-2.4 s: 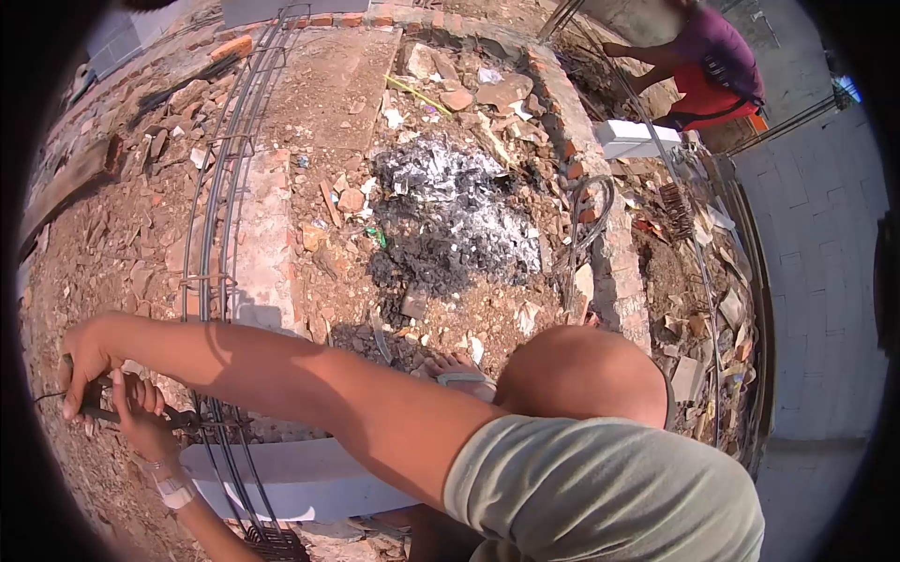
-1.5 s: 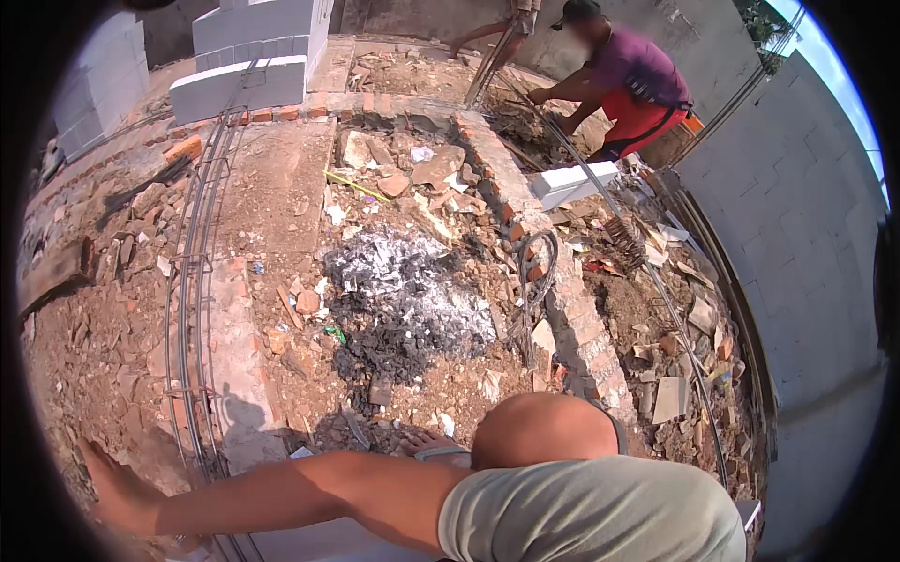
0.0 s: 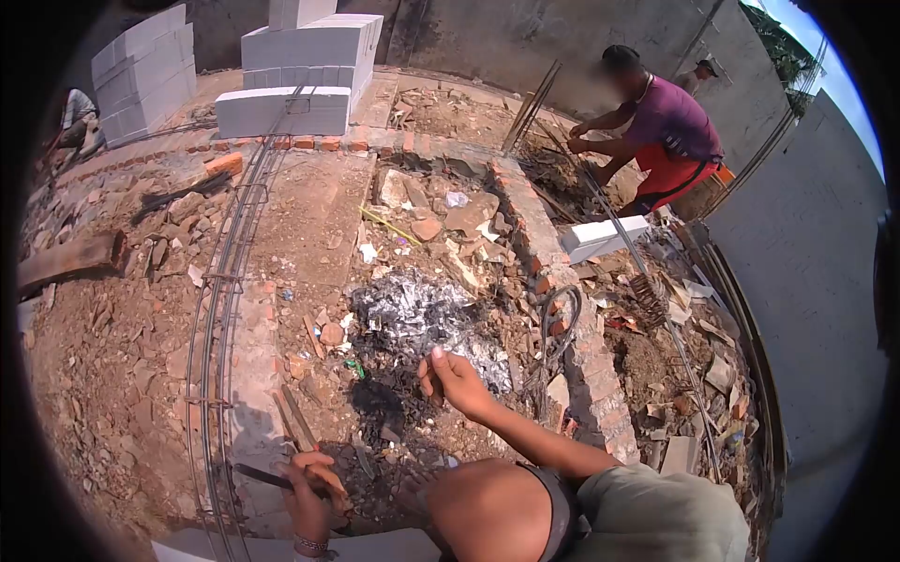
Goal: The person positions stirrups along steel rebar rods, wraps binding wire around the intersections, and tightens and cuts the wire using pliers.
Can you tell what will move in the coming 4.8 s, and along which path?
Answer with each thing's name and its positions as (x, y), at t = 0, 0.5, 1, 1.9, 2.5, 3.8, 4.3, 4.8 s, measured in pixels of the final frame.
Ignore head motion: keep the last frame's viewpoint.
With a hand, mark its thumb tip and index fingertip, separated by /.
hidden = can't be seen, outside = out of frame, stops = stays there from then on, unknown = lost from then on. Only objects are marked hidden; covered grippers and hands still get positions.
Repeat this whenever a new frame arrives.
dark metal pliers: (278, 481) (284, 421) (297, 455) (302, 470) stops
thin binding wire: hidden hidden hidden hidden hidden (426, 425) (368, 441) (370, 451)
left hand: (273, 458)/(318, 465) (288, 429)/(280, 431) (355, 462)/(335, 446) (416, 480)/(414, 478) (356, 461)/(398, 475) (368, 455)/(381, 472) (337, 454)/(358, 450) (361, 454)/(355, 449)
right hand: (435, 349)/(420, 378) (455, 372)/(440, 400) (449, 375)/(434, 407) (450, 380)/(441, 406) (456, 367)/(440, 397) (434, 407)/(444, 398) (386, 439)/(377, 434) (380, 447)/(385, 461)

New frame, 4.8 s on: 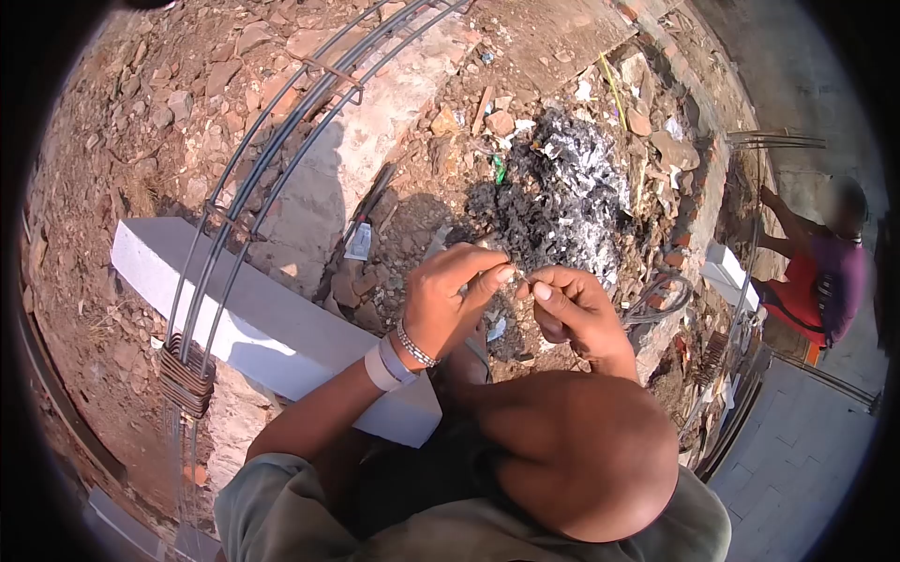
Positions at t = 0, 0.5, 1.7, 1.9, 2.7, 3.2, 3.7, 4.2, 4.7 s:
thin binding wire: (519, 275) (499, 268) (501, 265) (488, 256) hidden hidden hidden hidden (165, 280)
bunch of rusty stirrups: (186, 377) (186, 377) (186, 377) (186, 377) (189, 374) (193, 370) (189, 368) (194, 357) (196, 365)
left hand: (508, 271)/(501, 259) (493, 251)/(486, 256) (483, 247)/(487, 240) (451, 227)/(455, 217) (211, 375)/(149, 344) (213, 376)/(155, 349) (204, 376)/(154, 352) stops
right hand: (540, 283)/(520, 298) (504, 277)/(488, 284) (513, 267)/(501, 285) (530, 286)/(514, 304) (560, 231)/(546, 237) (611, 214)/(597, 218) (637, 197)/(622, 199) (182, 310)/(239, 297) (221, 271)/(189, 274)

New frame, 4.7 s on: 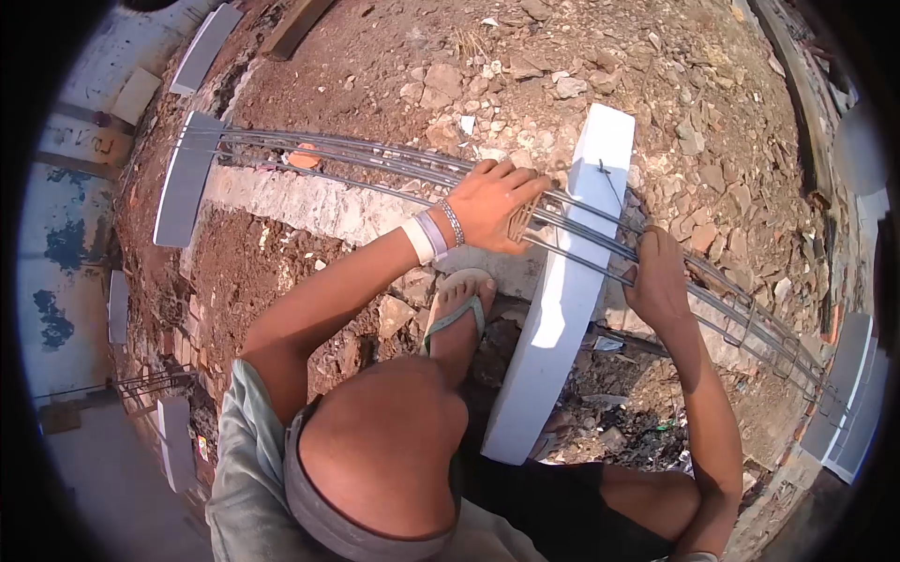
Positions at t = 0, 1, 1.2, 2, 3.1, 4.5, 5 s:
thin binding wire: (622, 205) (630, 209) (644, 196) (726, 352) (636, 211) hidden (573, 316)
bunch of rusty stirrups: (512, 214) (470, 192) (465, 191) (452, 191) (339, 165) stops
left hand: (525, 244)/(547, 180) (507, 238)/(524, 173) (509, 241)/(523, 172) (496, 239)/(513, 158) (363, 190)/(383, 135) (390, 259)/(395, 259) (468, 224)/(478, 185)
right hand: (636, 272)/(640, 246) (629, 279)/(649, 252) (625, 284)/(657, 251) (789, 281)/(767, 293) (613, 281)/(643, 262) (666, 256)/(672, 294) (571, 350)/(563, 352)

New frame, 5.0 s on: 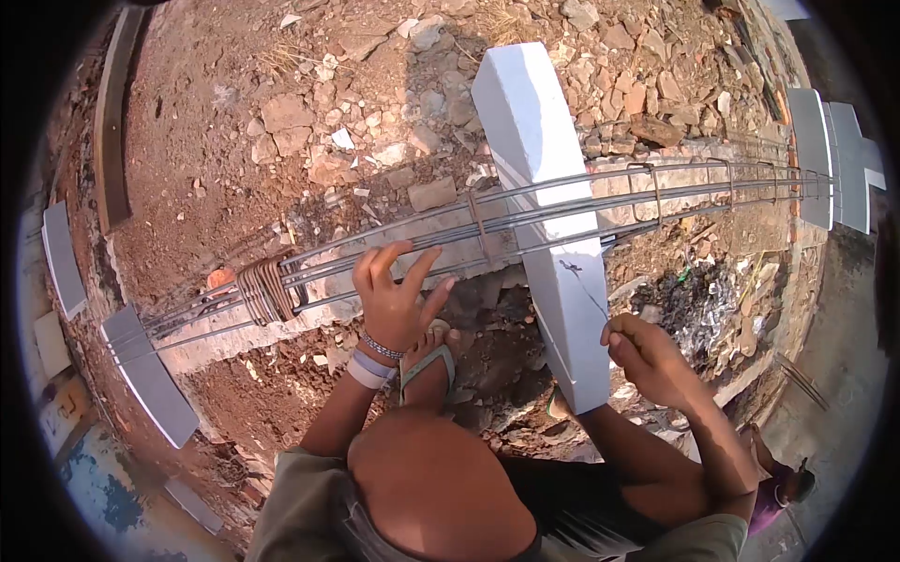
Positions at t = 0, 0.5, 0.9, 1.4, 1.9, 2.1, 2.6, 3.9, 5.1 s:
thin binding wire: (598, 306) (505, 296) (508, 291) (499, 273) (503, 251) (507, 254) (495, 264) (490, 257) (486, 258)
single rusty stirrup: (478, 229) (478, 229) (486, 235) (501, 230) (491, 233) stops
left hand: (445, 278)/(430, 241) (456, 276)/(453, 249) (467, 265)/(467, 240) (505, 256)/(516, 234) (497, 255)/(495, 228) (500, 264)/(500, 238) (488, 276)/(468, 292) (483, 271)/(452, 270) (467, 257)/(449, 258)
right hand: (615, 342)/(607, 343) (517, 330)/(512, 308) (505, 314)/(502, 294) (505, 287)/(496, 278) (510, 264)/(498, 252) (510, 264)/(500, 252) (499, 256)/(492, 256) (506, 251)/(501, 243) (511, 255)/(497, 265)

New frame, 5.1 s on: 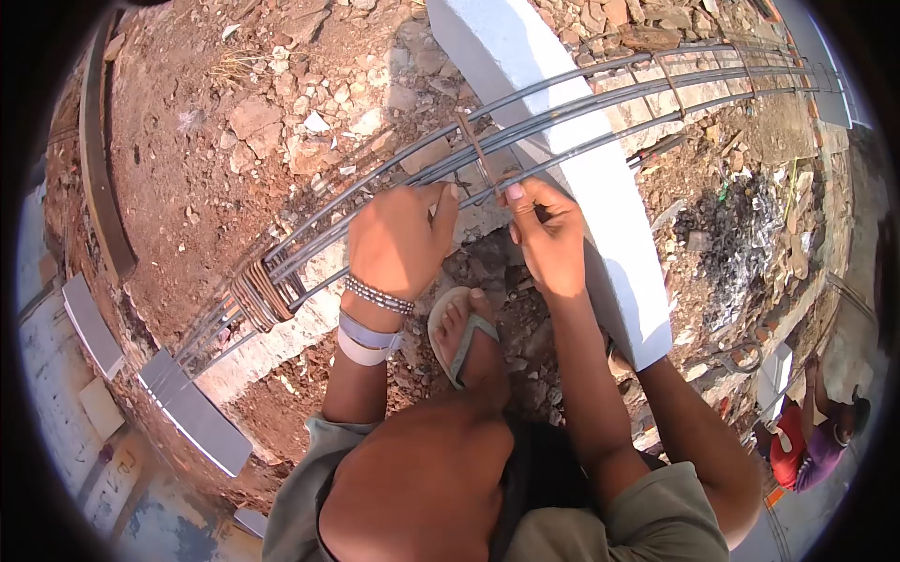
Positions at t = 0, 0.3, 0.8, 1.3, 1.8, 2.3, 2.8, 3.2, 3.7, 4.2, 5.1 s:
thin binding wire: (481, 192) (487, 189) (491, 190) (492, 189) (492, 185) (496, 188) (497, 187) (507, 198) (505, 199) (503, 217) (500, 221)
single rusty stirrup: (477, 150) (477, 150) (483, 161) (480, 155) (484, 163) (484, 170) (483, 166) (469, 152) (469, 152) (482, 162) (492, 154)
left hand: (454, 194)/(436, 203) (443, 203)/(446, 190) (446, 192)/(453, 180) (453, 200)/(445, 188) (452, 170)/(461, 165) (465, 165)/(478, 160) (484, 183)/(496, 175) (522, 248)/(541, 231) (516, 245)/(506, 194) (483, 228)/(505, 194) (466, 238)/(495, 204)
right hand: (513, 183)/(499, 201) (508, 186)/(499, 205) (506, 183)/(500, 208) (498, 196)/(495, 189) (480, 203)/(498, 178) (494, 205)/(509, 208) (489, 198)/(485, 203) (490, 205)/(480, 197) (491, 203)/(481, 186) (503, 241)/(506, 223) (493, 255)/(498, 243)

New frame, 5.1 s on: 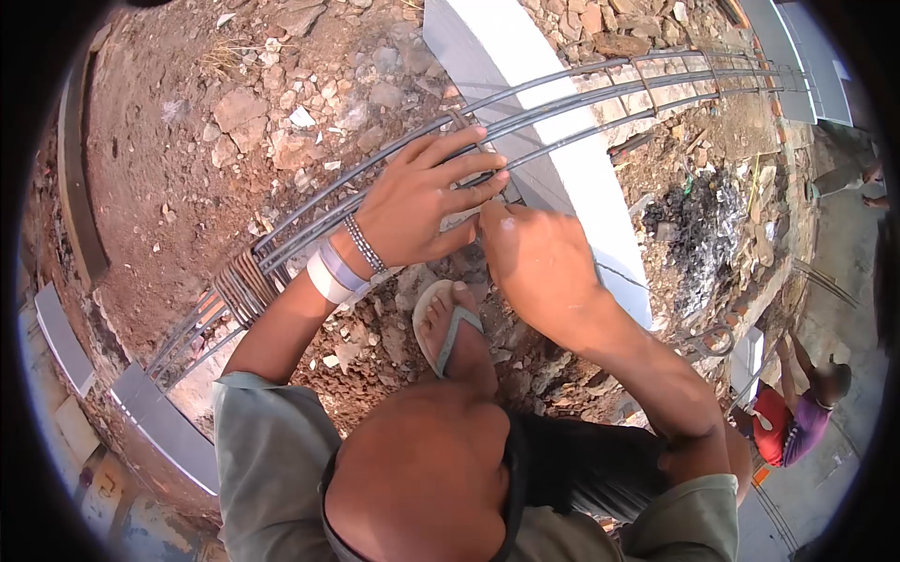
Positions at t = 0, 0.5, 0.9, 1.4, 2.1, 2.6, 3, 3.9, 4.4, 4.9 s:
dark metal pliers: (633, 145) (633, 145) (633, 145) (633, 145) (633, 145) (633, 145) (633, 145) (633, 145) (612, 159) (614, 161)
thin binding wire: (502, 201) (504, 174) (499, 176) (493, 178) (513, 205) (507, 203) (504, 196) (500, 205) (536, 263) (536, 263)
single rusty stirrup: (485, 145) (476, 140) (477, 143) (482, 151) (489, 159) (490, 158) (488, 152) (465, 171) (472, 154) (465, 159)
left hand: (467, 219)/(495, 187) (475, 211)/(500, 146) (490, 208)/(502, 131) (486, 177)/(482, 122) (480, 178)/(478, 126) (479, 179)/(479, 125) (475, 178)/(476, 133) (485, 171)/(487, 117) (485, 186)/(477, 92) (472, 181)/(480, 98)
right hand: (496, 232)/(500, 221) (520, 158)/(512, 140) (521, 170)/(525, 143) (504, 175)/(525, 172) (522, 181)/(511, 211) (507, 213)/(521, 176) (521, 212)/(523, 199) (515, 204)/(483, 217) (628, 170)/(613, 149) (624, 172)/(614, 148)

